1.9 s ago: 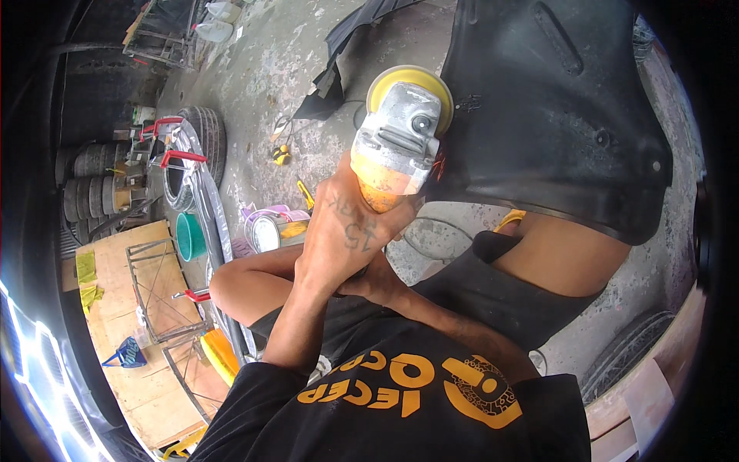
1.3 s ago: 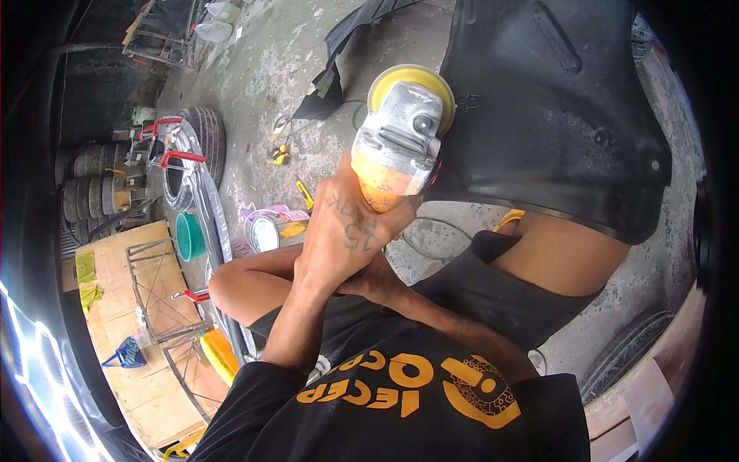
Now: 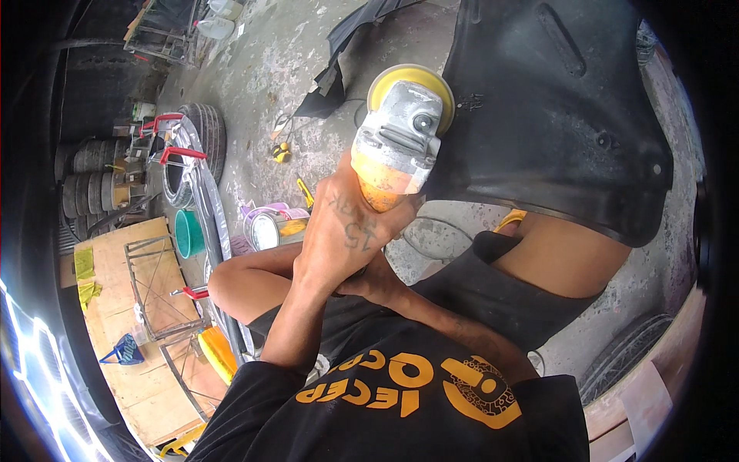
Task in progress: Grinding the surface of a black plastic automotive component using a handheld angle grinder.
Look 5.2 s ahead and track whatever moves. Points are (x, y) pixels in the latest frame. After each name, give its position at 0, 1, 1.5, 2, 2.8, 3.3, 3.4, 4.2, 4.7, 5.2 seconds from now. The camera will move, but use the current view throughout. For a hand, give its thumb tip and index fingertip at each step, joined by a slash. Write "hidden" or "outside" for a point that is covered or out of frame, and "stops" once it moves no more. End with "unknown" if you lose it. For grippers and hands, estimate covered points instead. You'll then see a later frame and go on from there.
yellow and silver angle grinder: (395, 155) (390, 154) (397, 154) (394, 154) (391, 154) (352, 160) (362, 159) (395, 154) stops
right hand: (327, 294)/(326, 231) (325, 293)/(329, 226) (326, 292)/(327, 227) (326, 291)/(327, 229) (325, 293)/(324, 233) (325, 308)/(319, 240) (328, 309)/(319, 244) unknown

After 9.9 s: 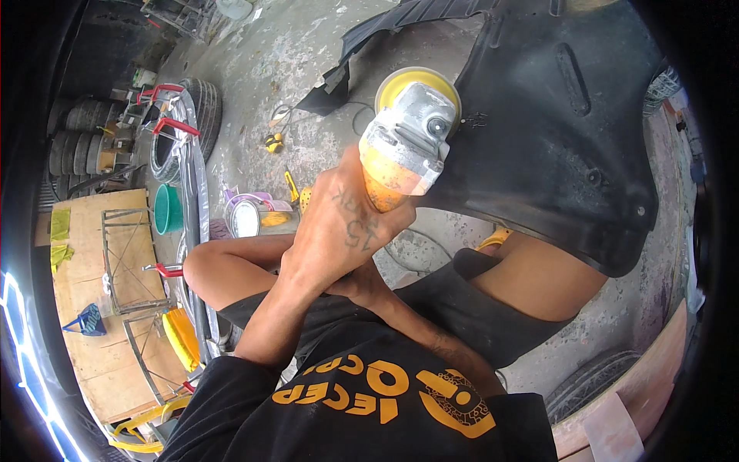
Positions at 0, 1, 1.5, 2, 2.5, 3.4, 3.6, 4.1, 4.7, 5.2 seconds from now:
right hand: (312, 291)/(317, 218) (309, 292)/(315, 219) (307, 293)/(315, 218) (309, 289)/(315, 218) (308, 288)/(311, 224) (318, 242)/(311, 223) (312, 268)/(312, 226) (305, 292)/(312, 225) (313, 296)/(305, 225) (308, 272)/(308, 234)

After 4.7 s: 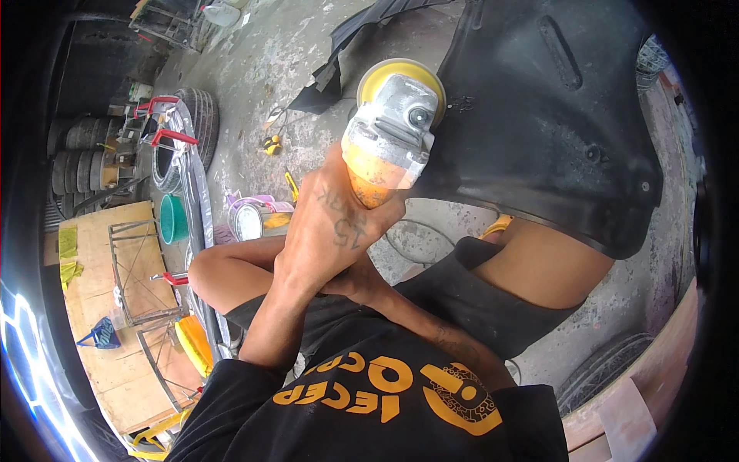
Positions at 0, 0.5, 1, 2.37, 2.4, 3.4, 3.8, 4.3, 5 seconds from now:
yellow and silver angle grinder: (386, 147) (385, 147) (387, 148) (389, 149) (389, 149) (389, 148) (388, 147) (311, 170) (324, 169)
left hand: (395, 198)/(372, 156) (394, 198)/(371, 155) (397, 198)/(373, 158) (396, 199)/(375, 155) (396, 199)/(375, 156) (397, 200)/(375, 155) (396, 200)/(372, 156) (340, 191)/(329, 179) (348, 188)/(343, 186)
right hand: (313, 294)/(301, 224) (308, 271)/(306, 232) (307, 291)/(308, 224) (307, 293)/(309, 218) (307, 292)/(309, 218) (308, 291)/(308, 223) (310, 292)/(311, 220) (317, 275)/(319, 254) (331, 271)/(338, 249)

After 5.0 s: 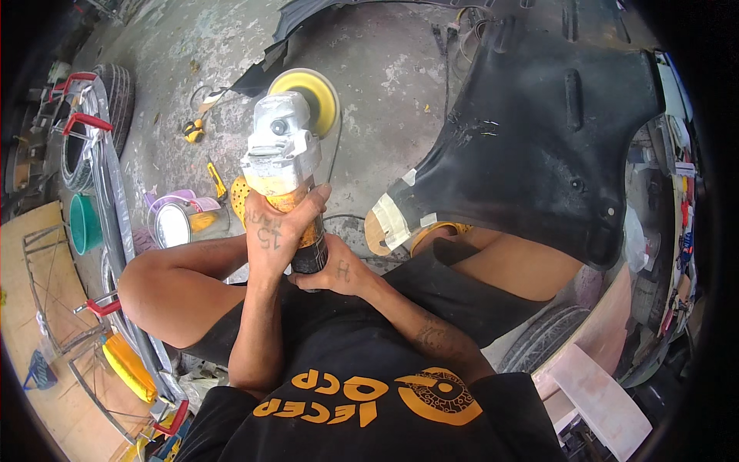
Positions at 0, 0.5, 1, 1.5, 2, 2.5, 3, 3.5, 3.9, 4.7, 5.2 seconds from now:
yellow and silver angle grinder: (283, 165) (320, 171) (365, 164) (380, 165) (382, 168) (383, 168) (376, 164) (384, 164) (385, 165) (367, 157) (293, 153)
left hand: (325, 193)/(312, 188) (356, 229)/(331, 192) (383, 231)/(355, 168) (396, 230)/(368, 174) (397, 229)/(369, 177) (398, 229)/(370, 176) (397, 228)/(368, 168) (397, 224)/(369, 167) (395, 227)/(371, 168) (390, 222)/(362, 163) (337, 206)/(315, 185)
right hand: (292, 283)/(293, 256) (290, 304)/(288, 229) (293, 328)/(271, 251) (294, 335)/(267, 257) (292, 334)/(269, 257) (290, 335)/(270, 256) (291, 330)/(274, 252) (295, 326)/(270, 255) (293, 327)/(273, 256) (292, 321)/(276, 245) (282, 296)/(278, 265)

